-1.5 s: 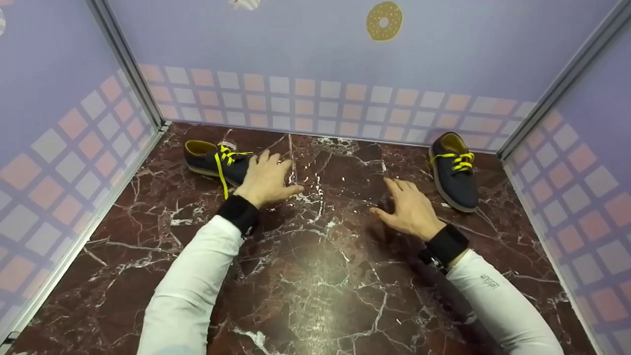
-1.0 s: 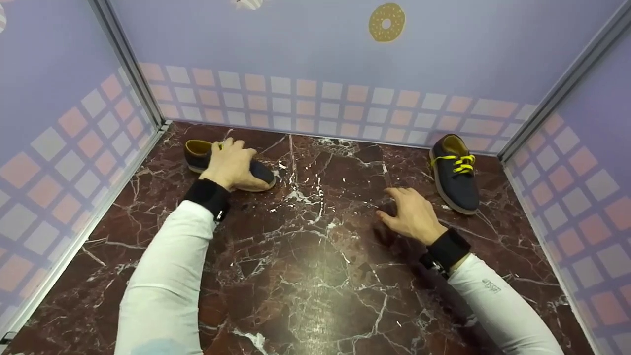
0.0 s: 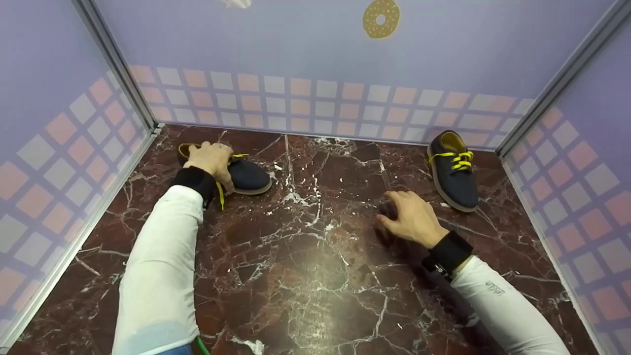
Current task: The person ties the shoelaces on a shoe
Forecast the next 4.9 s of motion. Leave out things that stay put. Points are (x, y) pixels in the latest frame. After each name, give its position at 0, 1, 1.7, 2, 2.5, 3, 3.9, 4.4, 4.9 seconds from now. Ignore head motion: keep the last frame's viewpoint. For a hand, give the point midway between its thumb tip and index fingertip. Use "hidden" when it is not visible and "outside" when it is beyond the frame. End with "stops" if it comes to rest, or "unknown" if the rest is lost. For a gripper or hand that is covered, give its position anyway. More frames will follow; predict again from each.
navy shoe with yellow laces: (225, 171) (226, 173) (229, 177) (241, 184) (249, 193) (258, 201) (295, 215) (314, 219) (332, 222)
left hand: (228, 170) (234, 169) (239, 176) (242, 180) (256, 184) (261, 185) (295, 199) (313, 198) (326, 195)
right hand: (378, 202) (367, 204) (361, 206) (360, 206) (358, 207) (353, 208) (347, 215) (338, 223) (341, 218)

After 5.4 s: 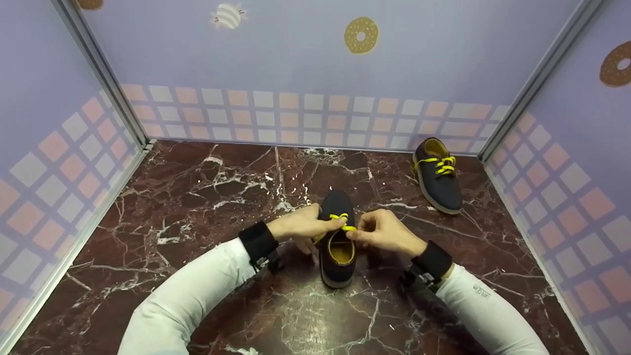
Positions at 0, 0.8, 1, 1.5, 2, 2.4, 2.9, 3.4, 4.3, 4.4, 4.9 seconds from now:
left hand: (332, 221) (318, 220) (316, 221) (324, 228) (325, 210) (330, 201) (336, 194) (342, 189) (354, 197) (353, 197) (343, 190)
right hand: (350, 231) (355, 220) (356, 215) (357, 208) (360, 197) (359, 192) (353, 189) (350, 184) (344, 178) (343, 177) (349, 180)

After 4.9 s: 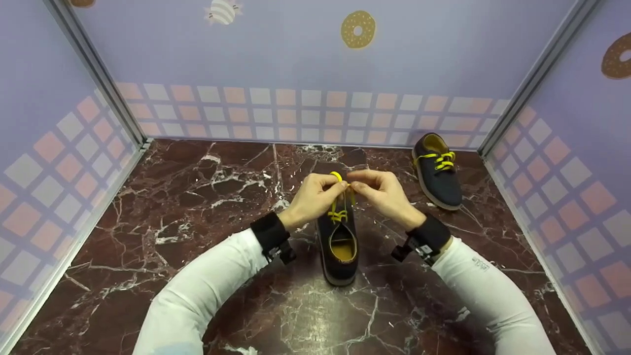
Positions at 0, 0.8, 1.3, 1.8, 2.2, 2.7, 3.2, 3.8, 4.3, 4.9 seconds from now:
left hand: (341, 188) (338, 185) (340, 185) (341, 186) (340, 183) (333, 168) (320, 166) (314, 172) (304, 188) (324, 208)
right hand: (346, 177) (343, 198) (341, 203) (338, 201) (340, 191) (352, 165) (365, 161) (375, 172) (374, 198) (358, 209)

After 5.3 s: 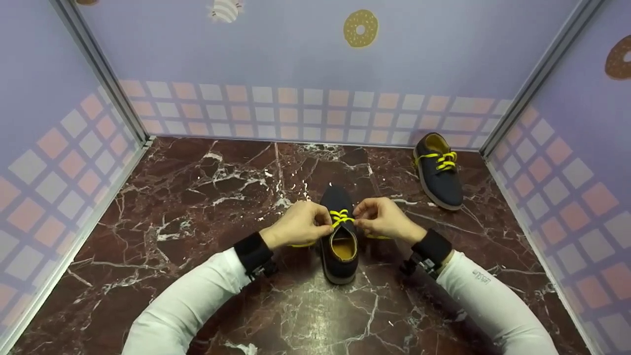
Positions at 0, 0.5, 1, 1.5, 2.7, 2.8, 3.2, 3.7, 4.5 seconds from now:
left hand: (328, 225) (324, 225) (332, 224) (335, 216) (337, 209) stops
right hand: (352, 218) (353, 221) (354, 222) (353, 222) (353, 224) (354, 224) (358, 215) (359, 197) (332, 175)

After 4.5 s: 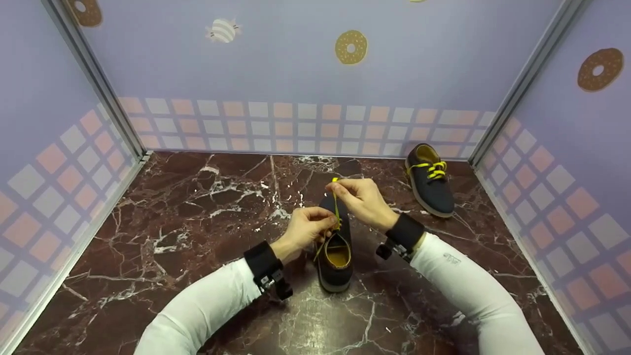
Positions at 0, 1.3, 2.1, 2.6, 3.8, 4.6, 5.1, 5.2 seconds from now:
left hand: (335, 216) (332, 216) (332, 215) (321, 218) (317, 222) (334, 219) stops
right hand: (327, 184) (313, 197) (335, 214) stops

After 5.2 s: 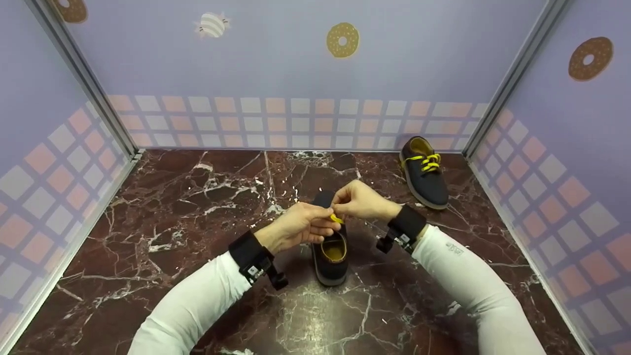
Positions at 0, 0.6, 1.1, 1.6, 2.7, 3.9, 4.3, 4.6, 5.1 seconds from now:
left hand: (332, 211) (337, 234) (328, 209) (327, 209) (329, 211) (326, 210) (327, 209) (327, 212) (328, 215)

